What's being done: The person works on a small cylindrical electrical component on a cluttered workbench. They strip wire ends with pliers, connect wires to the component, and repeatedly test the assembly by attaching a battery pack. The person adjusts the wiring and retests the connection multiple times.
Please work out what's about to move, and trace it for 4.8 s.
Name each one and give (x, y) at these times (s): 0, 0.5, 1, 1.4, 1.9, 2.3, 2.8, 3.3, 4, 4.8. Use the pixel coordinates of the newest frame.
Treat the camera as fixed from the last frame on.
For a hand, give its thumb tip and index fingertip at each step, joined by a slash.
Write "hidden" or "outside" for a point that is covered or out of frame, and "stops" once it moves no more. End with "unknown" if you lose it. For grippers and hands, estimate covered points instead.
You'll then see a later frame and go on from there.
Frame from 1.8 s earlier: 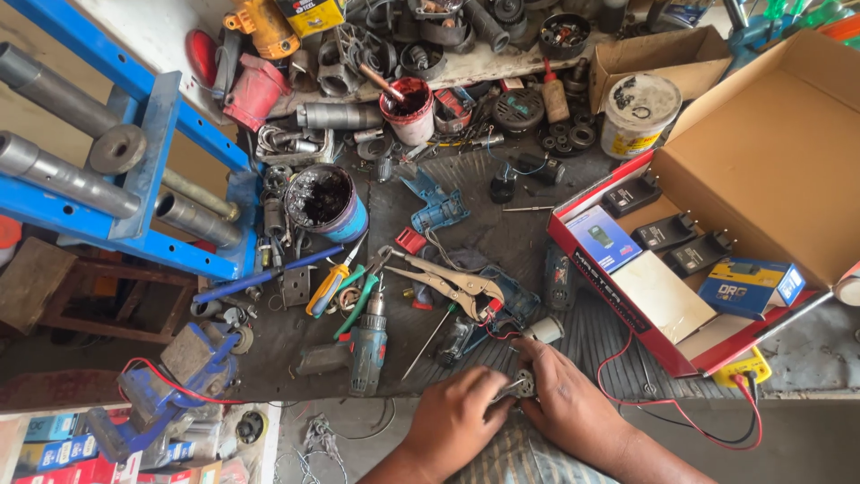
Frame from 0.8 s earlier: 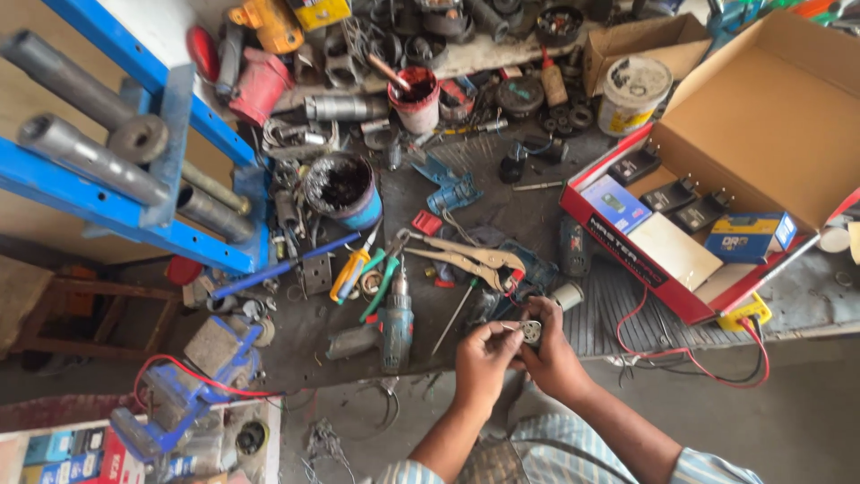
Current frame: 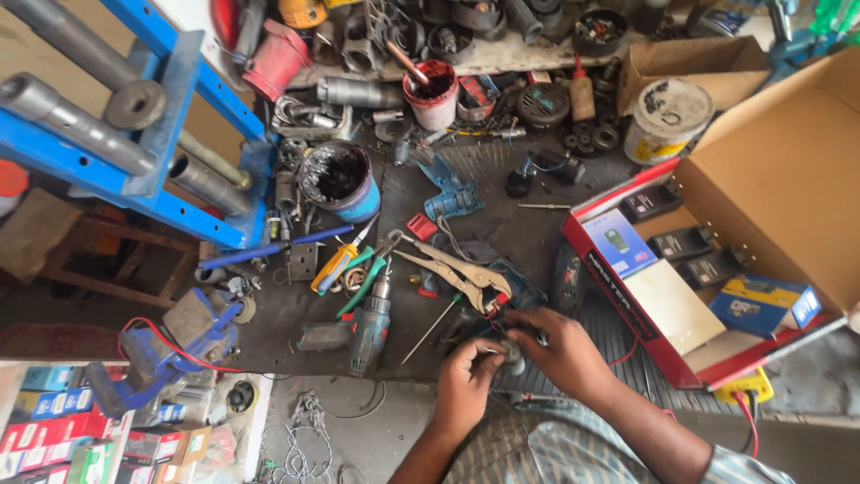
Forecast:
left hand: (500, 354)/(501, 351) (489, 353)/(483, 340) (490, 357)/(487, 347) (484, 342)/(481, 336) (489, 324)/(483, 317) (484, 322)/(483, 309) (488, 320)/(489, 309) (491, 319)/(492, 309) (491, 320)/(491, 310) (492, 315)/(489, 303)
right hand: (514, 337)/(511, 317) (518, 346)/(516, 334) (521, 347)/(518, 345) (508, 337)/(506, 329) stops

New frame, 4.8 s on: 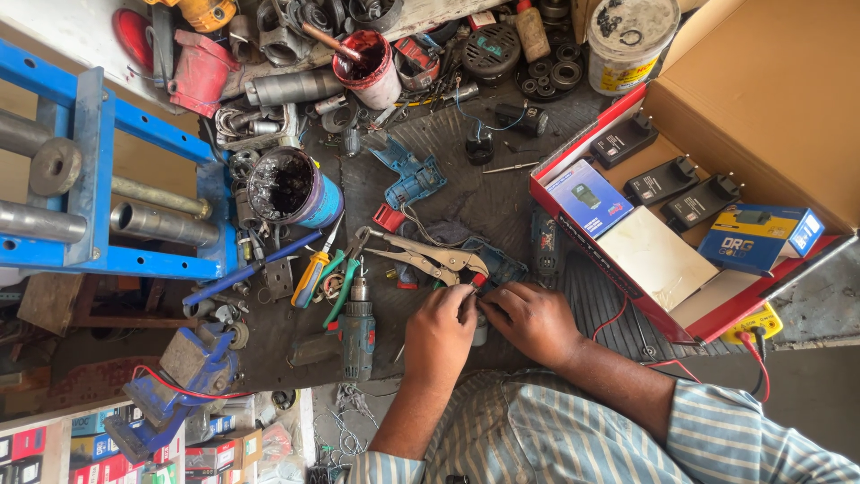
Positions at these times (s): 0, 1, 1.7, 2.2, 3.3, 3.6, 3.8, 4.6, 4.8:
small silver DC motor: (480, 331) (480, 331) (478, 353) (489, 357) (394, 295) (397, 293) (391, 292) (411, 291) (412, 290)
motor wired to red trigger switch: hidden hidden (530, 299) (530, 299) (530, 299) (530, 299) (530, 299) (474, 290) (476, 288)
left hand: (471, 296)/(467, 285) (473, 298)/(469, 288) (478, 372)/(470, 363) (487, 374)/(486, 334) (407, 304)/(384, 288) (406, 299)/(384, 278) (400, 304)/(386, 282) (440, 331)/(420, 304) (443, 334)/(427, 296)
right hand: (485, 312)/(490, 299) (485, 311)/(491, 299) (525, 352)/(522, 340) (530, 337)/(522, 327) (521, 318)/(521, 293) (519, 333)/(524, 309) (523, 347)/(528, 326) (454, 326)/(448, 293) (456, 320)/(452, 293)

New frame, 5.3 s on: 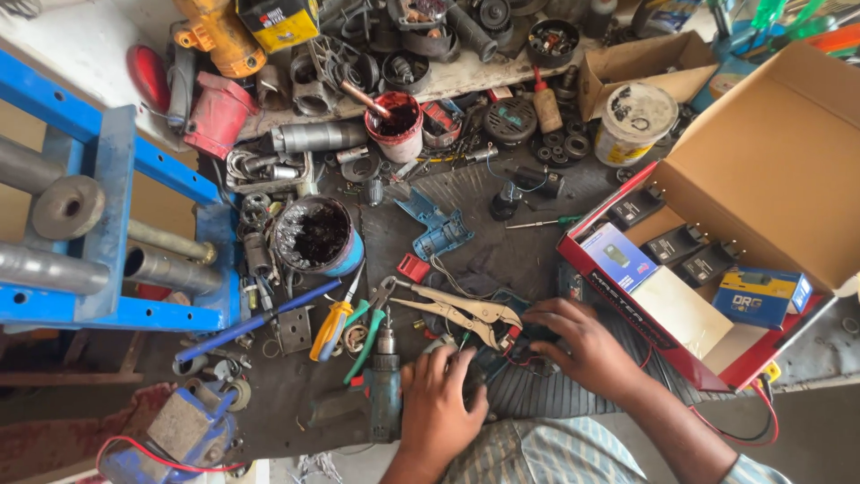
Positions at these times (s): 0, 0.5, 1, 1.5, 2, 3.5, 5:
motor wired to red trigger switch: (544, 352) (516, 337) (517, 336) (518, 337) (519, 335) (540, 365) (566, 380)
left hand: (473, 385)/(469, 347) (424, 299)/(443, 280) (403, 297)/(412, 283) (400, 295)/(417, 267) (407, 309)/(411, 273) (551, 398)/(530, 337) (514, 389)/(502, 335)
right hand: (530, 352)/(524, 318) (507, 358)/(518, 322) (513, 352)/(517, 320) (512, 353)/(517, 320) (511, 351)/(518, 320) (550, 376)/(551, 355) (576, 401)/(562, 365)

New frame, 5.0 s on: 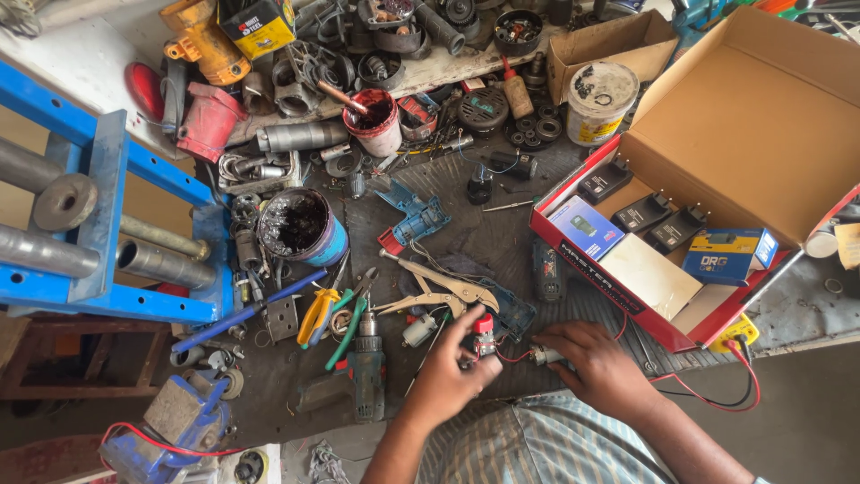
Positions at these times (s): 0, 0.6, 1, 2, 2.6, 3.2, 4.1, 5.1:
motor wired to red trigger switch: (546, 354) (532, 354) (544, 340) (540, 331) (530, 338) (532, 350) stops
left hand: (490, 360)/(478, 310) (502, 357)/(480, 314) (494, 346)/(488, 332) (539, 370)/(524, 330) (529, 364)/(522, 342) (528, 366)/(526, 355) (530, 372)/(531, 361) (535, 377)/(537, 364)
right hand: (556, 373)/(540, 338) (534, 371)/(529, 338) (547, 355)/(547, 323) (554, 331)/(537, 296) (535, 319)/(510, 320) (533, 329)/(505, 332) stops

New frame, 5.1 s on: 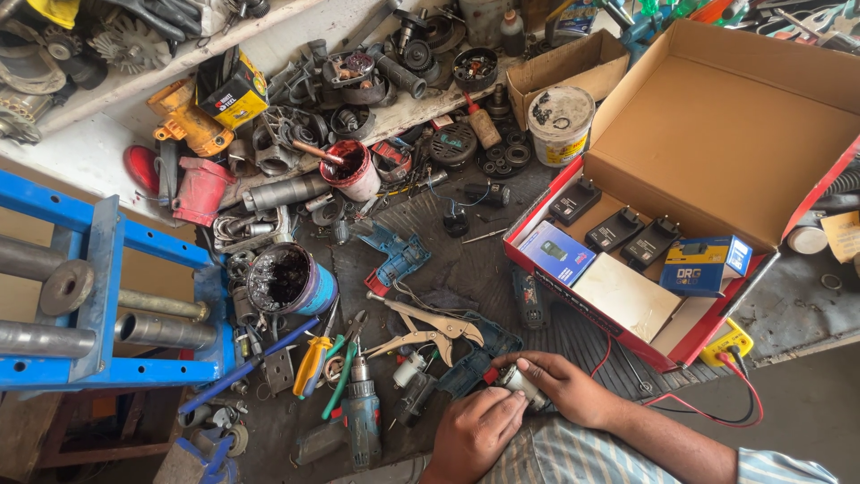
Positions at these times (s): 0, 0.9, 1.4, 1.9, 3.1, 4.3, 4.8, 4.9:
motor wired to red trigger switch: (521, 384) (521, 384) (522, 386) (523, 388) (521, 389) (503, 349) (508, 357) (503, 356)
left hand: (523, 411)/(523, 398) (521, 407)/(514, 403) (519, 409)/(515, 398) (519, 411)/(515, 401) (523, 419)/(521, 407) (534, 412)/(528, 402) outside unknown
right hand: (522, 363)/(496, 365) (523, 362)/(497, 365) (522, 365)/(496, 367) (523, 366)/(497, 368) (520, 366)/(494, 368) (503, 359)/(489, 333) (517, 375)/(510, 351) (521, 372)/(513, 346)

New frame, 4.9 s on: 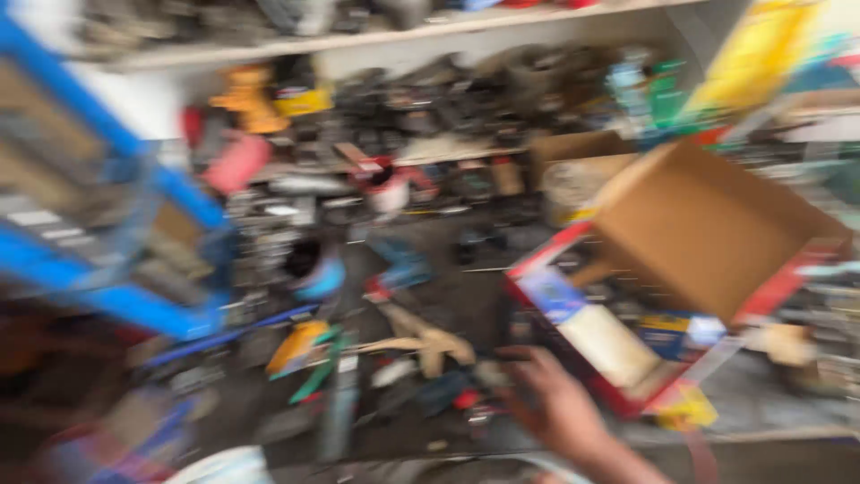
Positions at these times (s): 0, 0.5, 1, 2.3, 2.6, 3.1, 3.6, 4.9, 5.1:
motor wired to red trigger switch: (492, 375) (491, 377) (488, 375) (491, 372) (492, 373) (491, 377) (492, 380) (545, 366) (554, 380)
blue drill housing half: (400, 265) (400, 265) (400, 265) (433, 312) stops
right hand: (505, 394)/(503, 368) (509, 403)/(510, 381) (488, 396)/(506, 368) (492, 387)/(514, 360) (487, 391)/(508, 357) (489, 400)/(498, 356) (500, 404)/(503, 370) (541, 390)/(540, 349) (551, 406)/(555, 367)

